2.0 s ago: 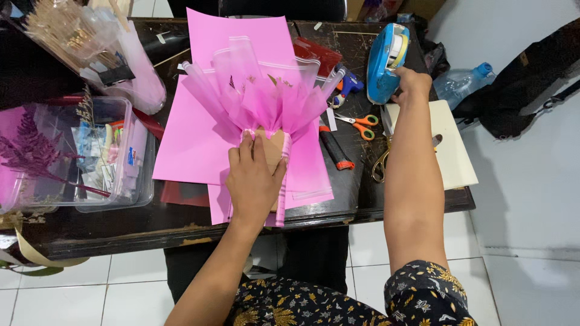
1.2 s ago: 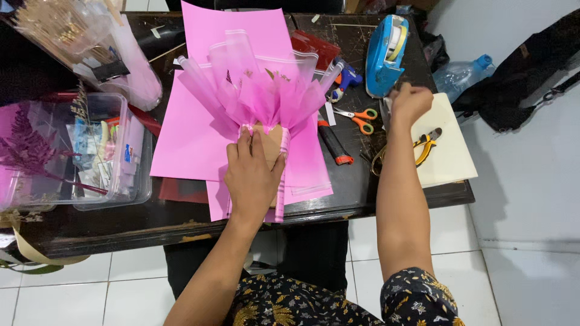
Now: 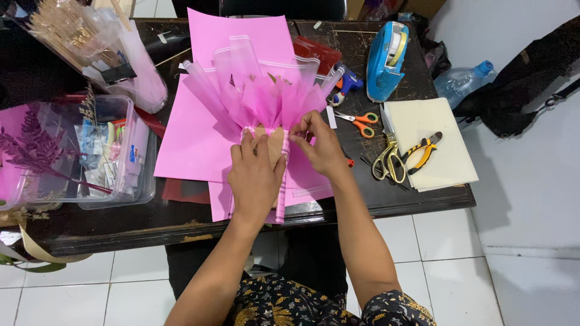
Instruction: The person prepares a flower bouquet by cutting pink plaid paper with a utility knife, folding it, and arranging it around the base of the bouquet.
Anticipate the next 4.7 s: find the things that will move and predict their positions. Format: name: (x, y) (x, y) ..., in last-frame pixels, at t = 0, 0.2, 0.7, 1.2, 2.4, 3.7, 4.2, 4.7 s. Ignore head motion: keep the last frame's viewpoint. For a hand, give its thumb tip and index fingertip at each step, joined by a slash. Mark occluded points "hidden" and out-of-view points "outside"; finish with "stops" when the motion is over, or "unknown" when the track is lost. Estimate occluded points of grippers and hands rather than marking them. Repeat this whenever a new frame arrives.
pink wrapped flower bouquet with cardboard base: (265, 123) (264, 123) (265, 123) (268, 119) (271, 125) (254, 111) (259, 86) (270, 119)
left hand: (284, 158)/(264, 138) (284, 158)/(264, 138) (285, 159)/(265, 136) (288, 136)/(269, 134) (272, 136)/(253, 126) (256, 144)/(249, 129) (255, 115)/(251, 102) (244, 120)/(236, 98)
right hand: (292, 138)/(302, 130) (290, 137)/(303, 133) (288, 138)/(301, 140) (288, 137)/(290, 137) (294, 152)/(280, 133) (282, 151)/(294, 123) (274, 145)/(285, 111) (294, 174)/(290, 147)

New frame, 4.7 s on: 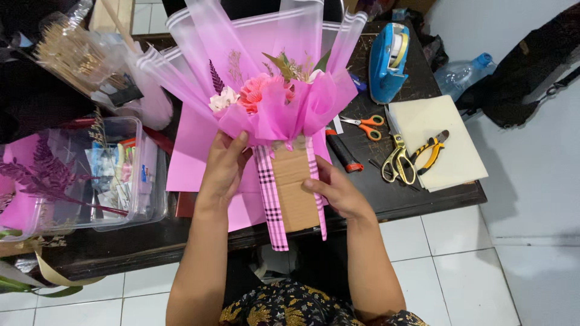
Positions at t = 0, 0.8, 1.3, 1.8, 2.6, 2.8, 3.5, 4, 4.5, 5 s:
pink wrapped flower bouquet with cardboard base: (277, 129) (433, 134) (427, 134) stops
pink plaid paper sheet: (192, 154) (242, 137) (245, 146) (243, 145) (257, 141) (267, 136) (246, 153) (248, 157) (246, 158) (234, 160)
translucent pink wrapping strip: (312, 188) (312, 188) (312, 188) (297, 148) (331, 145) stops
left hand: (252, 132)/(241, 109) (285, 184)/(271, 162) (279, 202)/(277, 188) (270, 197)/(270, 193) (236, 193)/(249, 180) (189, 188)/(209, 180) (233, 163)/(223, 152) (227, 161)/(217, 149) (224, 163)/(215, 149) (201, 162)/(190, 146)
right hand: (304, 181)/(298, 155) (421, 158)/(413, 161) (392, 172)/(402, 171) (319, 159)/(322, 146) (270, 168)/(293, 148) (284, 163)/(312, 128) (255, 170)/(262, 141) (264, 169)/(273, 141) (259, 175)/(268, 143) (243, 181)/(252, 149)

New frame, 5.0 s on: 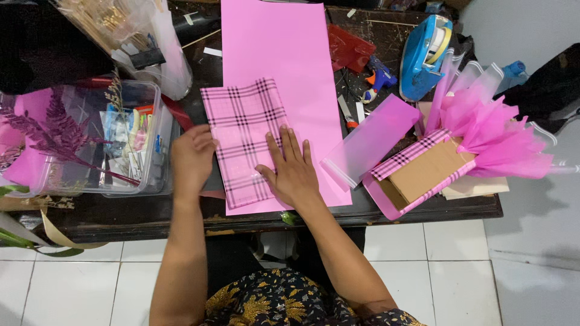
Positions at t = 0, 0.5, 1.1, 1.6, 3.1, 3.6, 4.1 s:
black and orange utility knife: (349, 120) (349, 120) (353, 114) (321, 143) (331, 224) (323, 222) (318, 215)
left hand: (215, 140)/(205, 123) (294, 162)/(290, 137) (297, 160)/(287, 130) (295, 159)/(288, 130) (289, 157)/(286, 131) stops
right hand: (256, 165)/(269, 134) (315, 145)/(317, 139) (354, 118)/(362, 116) (332, 116)/(321, 118) (336, 233)/(337, 214) (328, 230)/(329, 212) (324, 223)/(327, 206)

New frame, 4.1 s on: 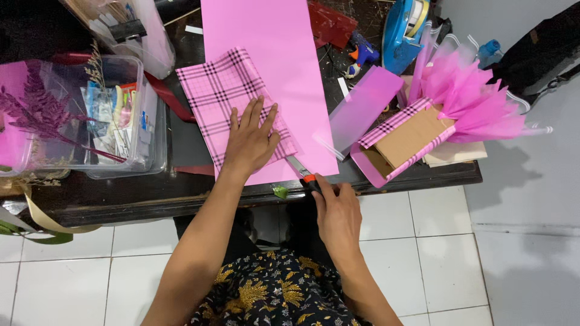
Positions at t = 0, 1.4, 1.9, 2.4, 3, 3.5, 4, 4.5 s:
pink plaid paper sheet: (231, 111) (232, 111) (233, 112) (231, 108) (238, 119) stops
black and orange utility knife: (311, 181) (319, 184) (299, 164) (304, 155) (291, 127) (273, 87) (267, 71) (304, 76)
left hand: (277, 134)/(276, 109) (276, 134)/(276, 109) (285, 146)/(277, 108) (289, 152)/(275, 107) (265, 122)/(265, 87) (269, 124)/(257, 68) stops
right hand: (316, 194)/(318, 178) (323, 198)/(325, 184) (300, 178)/(300, 163) (309, 169)/(305, 156) (297, 142)/(294, 128) (277, 101)/(275, 87) (273, 85)/(270, 71) (292, 102)/(300, 93)

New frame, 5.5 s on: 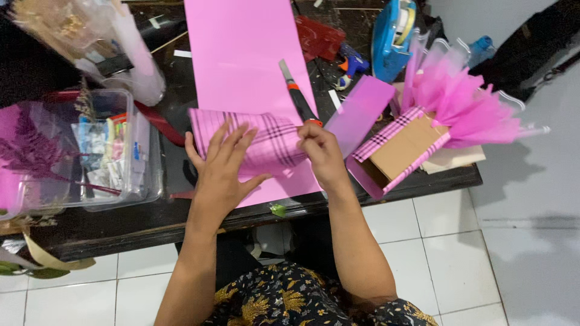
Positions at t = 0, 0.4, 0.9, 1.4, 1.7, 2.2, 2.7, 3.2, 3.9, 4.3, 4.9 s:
pink plaid paper sheet: (251, 143) (236, 142) (233, 145) (235, 152) (246, 163) (246, 143) (251, 176) (257, 164) (260, 175) (254, 178) (260, 180)
left hand: (268, 176)/(254, 131) (227, 144)/(223, 138) (226, 144)/(209, 134) (225, 155)/(217, 135) (220, 159)/(225, 141) (278, 191)/(250, 150) (236, 170)/(252, 168) (247, 172)/(210, 137) (264, 191)/(254, 173) (258, 191)/(247, 179) (265, 194)/(252, 177)
right hand: (298, 144)/(298, 143) (394, 145)/(414, 138) (421, 155)/(449, 162) (346, 165)/(358, 140) (270, 163)/(273, 142) (259, 179)/(260, 165) (253, 187)/(266, 142) (276, 167)/(270, 158) (272, 179)/(273, 167) (267, 187)/(269, 169) (272, 190)/(273, 179)

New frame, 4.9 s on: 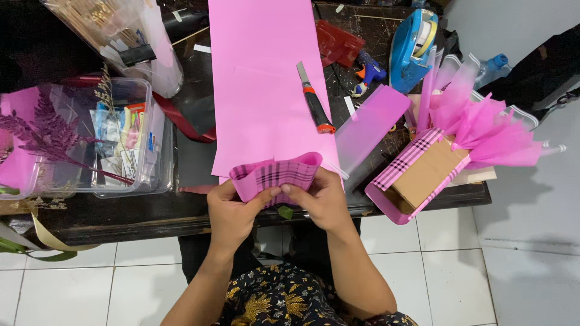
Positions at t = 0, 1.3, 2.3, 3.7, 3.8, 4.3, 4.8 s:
pink plaid paper sheet: (275, 178) (236, 129) (236, 134) (212, 127) (213, 130) (207, 125) (224, 131)
left hand: (278, 192)/(267, 175) (252, 152)/(243, 147) (250, 154)/(240, 149) (242, 153)/(228, 146) (243, 156)/(230, 148) (235, 139)/(220, 133) (254, 146)/(237, 138)
right hand: (286, 190)/(288, 179) (417, 46)/(415, 50) (424, 63)/(420, 72) (254, 165)/(256, 170) (252, 165)/(257, 171) (276, 163)/(280, 159) (272, 162)/(272, 160)

